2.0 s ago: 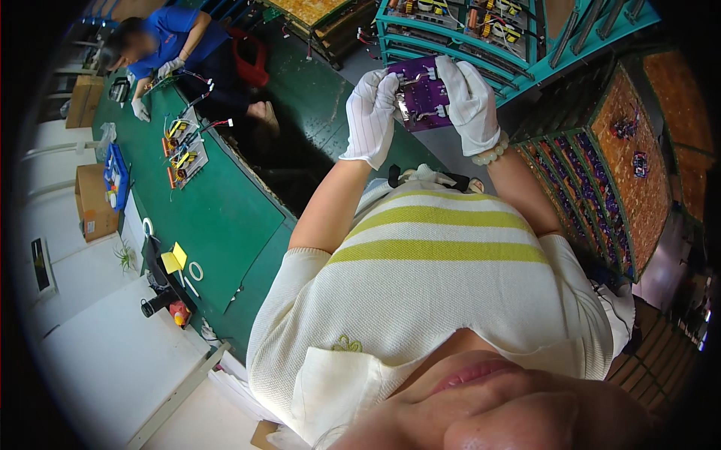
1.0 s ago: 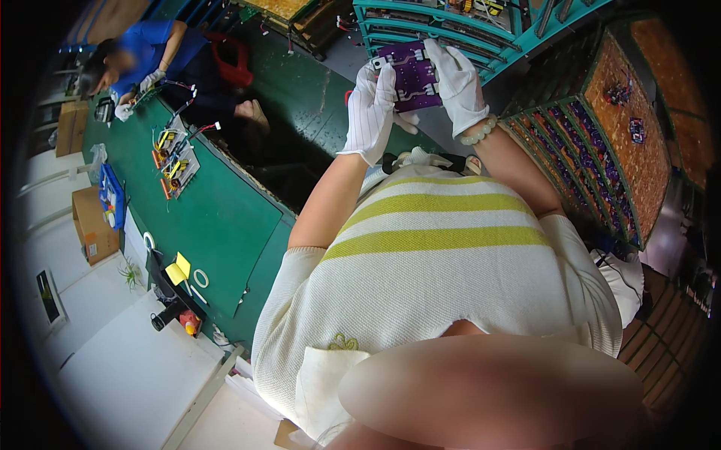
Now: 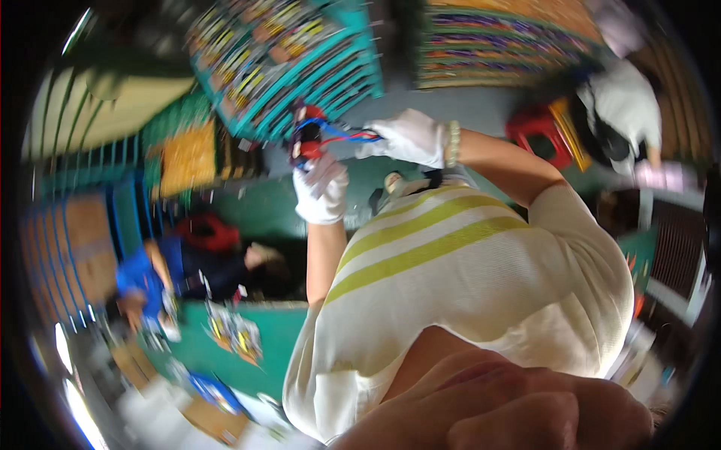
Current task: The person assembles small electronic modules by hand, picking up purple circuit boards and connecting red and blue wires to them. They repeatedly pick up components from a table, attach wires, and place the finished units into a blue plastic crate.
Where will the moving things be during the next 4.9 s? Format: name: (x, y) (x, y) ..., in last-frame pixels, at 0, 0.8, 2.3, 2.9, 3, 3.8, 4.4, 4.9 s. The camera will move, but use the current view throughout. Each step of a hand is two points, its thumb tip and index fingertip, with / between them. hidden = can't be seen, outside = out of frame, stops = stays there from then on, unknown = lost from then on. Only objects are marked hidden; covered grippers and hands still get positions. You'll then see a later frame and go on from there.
purple circuit board with red and blue wires: (308, 136) (593, 252) hidden hidden hidden hidden hidden hidden
purple circuit board with red and blue wires: outside outside outside outside outside outside (325, 135) (260, 141)
left hand: (305, 155)/(308, 161) (391, 91)/(407, 104) (345, 118)/(359, 118) (391, 70)/(404, 69) (401, 64)/(404, 62) (440, 9)/outside (353, 113)/(361, 89) (253, 115)/(269, 98)
right hand: (366, 156)/(376, 140) (599, 258)/(590, 256) (551, 76)/(560, 69) outside outside (463, 30)/(451, 44) (332, 107)/(300, 46) (311, 42)/(306, 38)

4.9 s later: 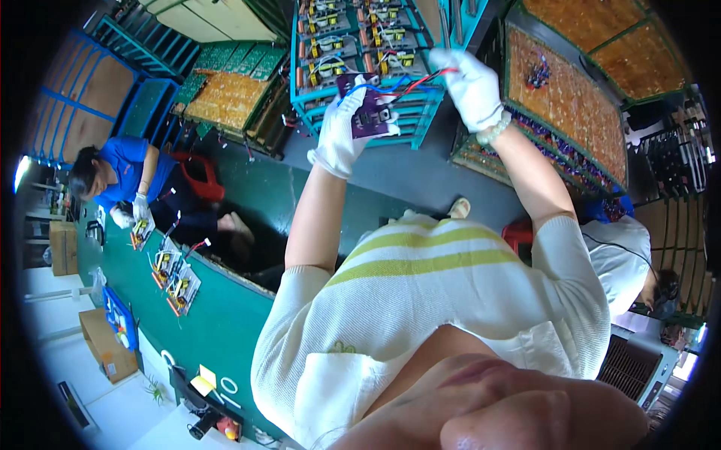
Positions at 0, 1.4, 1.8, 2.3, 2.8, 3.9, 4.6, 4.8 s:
purple circuit board with red and blue wires: (367, 106) (381, 106) (401, 128) (422, 135) (451, 139) (463, 133) (504, 139) (524, 151)
left hand: (360, 87)/(376, 86) (332, 108)/(360, 90) (346, 119)/(377, 102) (371, 111)/(408, 104) (394, 112)/(404, 118) (411, 129)/(415, 124) (431, 130)/(445, 135) (457, 129)/(466, 138)
right hand: (438, 69)/(435, 65) (438, 87)/(450, 73) (408, 105)/(410, 104) (433, 110)/(430, 103) (448, 113)/(448, 112) (453, 121)/(449, 106) (464, 163)/(461, 140) (478, 179)/(473, 175)

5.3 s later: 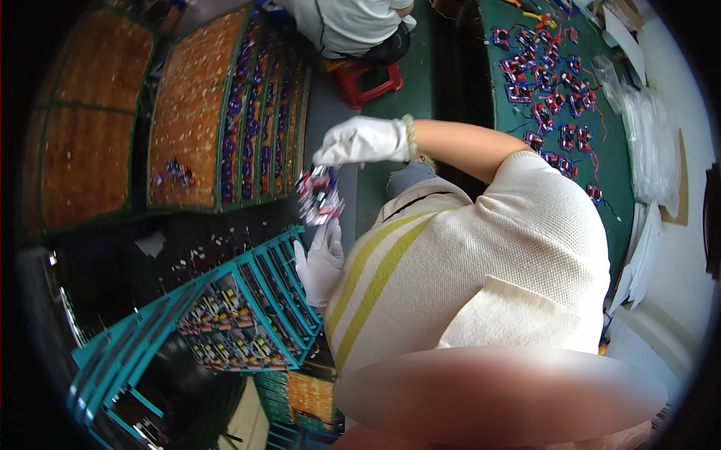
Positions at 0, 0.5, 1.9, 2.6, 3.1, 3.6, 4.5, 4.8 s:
purple circuit board with red and blue wires: (319, 195) outside hidden hidden hidden hidden hidden hidden
purple circuit board with red and blue wires: (185, 178) (185, 178) (185, 178) (205, 195) (307, 164) (310, 195) (253, 251) (324, 235)
left hand: (301, 241)/(317, 221) (341, 138)/(337, 130) (254, 274)/(256, 262) (244, 200)/(207, 197) (308, 152)/(308, 148) (299, 208)/(291, 185) (271, 241)/(268, 237) (310, 229)/(313, 214)
right hand: (326, 156)/(328, 160) outside/(492, 1) (178, 173)/(171, 184) (229, 170)/(235, 175) (315, 119)/(298, 126) (277, 186)/(254, 187) (332, 218)/(327, 231) (296, 162)/(279, 177)

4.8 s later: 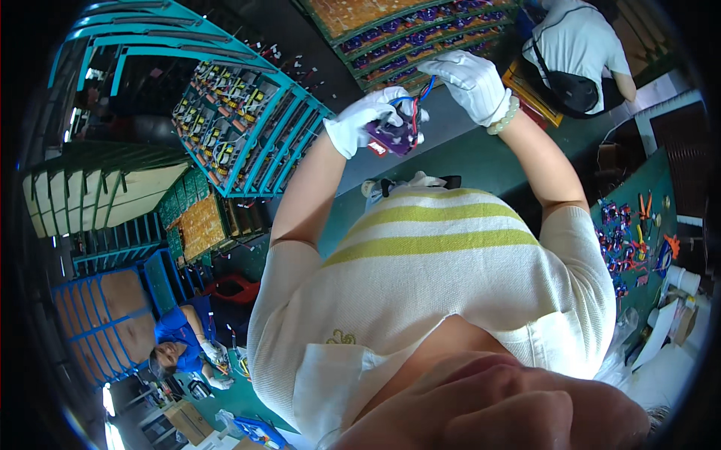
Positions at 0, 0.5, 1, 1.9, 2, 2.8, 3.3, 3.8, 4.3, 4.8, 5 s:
purple circuit board with red and blue wires: (393, 130) (395, 112) (397, 101) (341, 142) (330, 135) (402, 136) (404, 149) (420, 154) (449, 139) (457, 127) (452, 126)
left hand: (395, 115)/(409, 111) (396, 99)/(400, 93) (405, 87)/(386, 96) (318, 107)/(344, 116) (294, 109)/(325, 106) (376, 110)/(408, 109) (426, 96)/(438, 133) (458, 135)/(462, 149) (460, 100)/(464, 113) (419, 77)/(441, 93) (398, 79)/(424, 86)
right hand: (446, 78)/(428, 68) (428, 105)/(424, 98) (421, 113)/(416, 104) (397, 160)/(407, 150) (406, 152)/(416, 144) (475, 154)/(470, 147) (477, 131)/(472, 129) (460, 110)/(469, 98) (468, 118)/(449, 111) (451, 137)/(459, 110) (451, 129)/(459, 111)

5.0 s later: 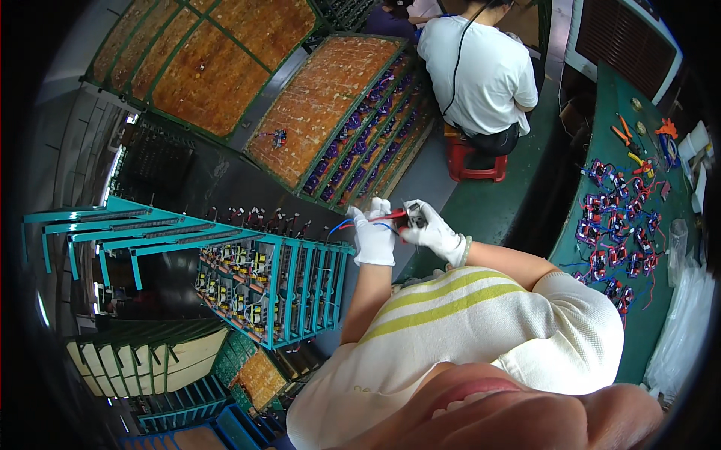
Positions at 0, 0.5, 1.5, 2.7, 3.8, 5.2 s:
purple circuit board with red and blue wires: (411, 218) (415, 217) (448, 208) (402, 210) (415, 228) (418, 194)
left hand: (348, 208)/(372, 200) (354, 194)/(374, 217) (391, 235)/(400, 223) (398, 208)/(372, 191) (377, 216)/(391, 205) (392, 195)/(406, 192)
right hand: (403, 230)/(405, 208) (417, 202)/(410, 206) (448, 195)/(440, 205) (408, 202)/(411, 188) (438, 202)/(425, 199) (426, 215)/(411, 208)

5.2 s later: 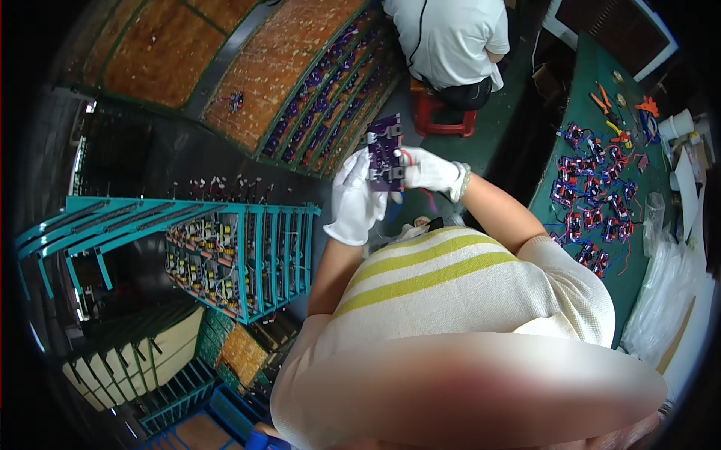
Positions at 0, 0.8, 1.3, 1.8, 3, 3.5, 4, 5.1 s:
purple circuit board with red and blue wires: (385, 153) (390, 136) (570, 92) hidden hidden hidden hidden hidden
purple circuit board with red and blue wires: (235, 101) (235, 101) (235, 101) (235, 101) (230, 116) (211, 109) (224, 95) (300, 63)
left hand: (356, 155)/(372, 151) (366, 145)/(375, 145) (356, 162)/(379, 166) (320, 216)/(319, 206) (240, 167)/(251, 164) (238, 123)/(217, 111) (238, 109)/(232, 102) (292, 56)/(330, 61)
right hand: (394, 176)/(378, 168) (448, 182)/(443, 166) (572, 107)/(571, 106) (563, 110)/(574, 108) (228, 118)/(233, 115) (237, 77)/(234, 90) (247, 95)/(239, 96) (297, 29)/(294, 5)

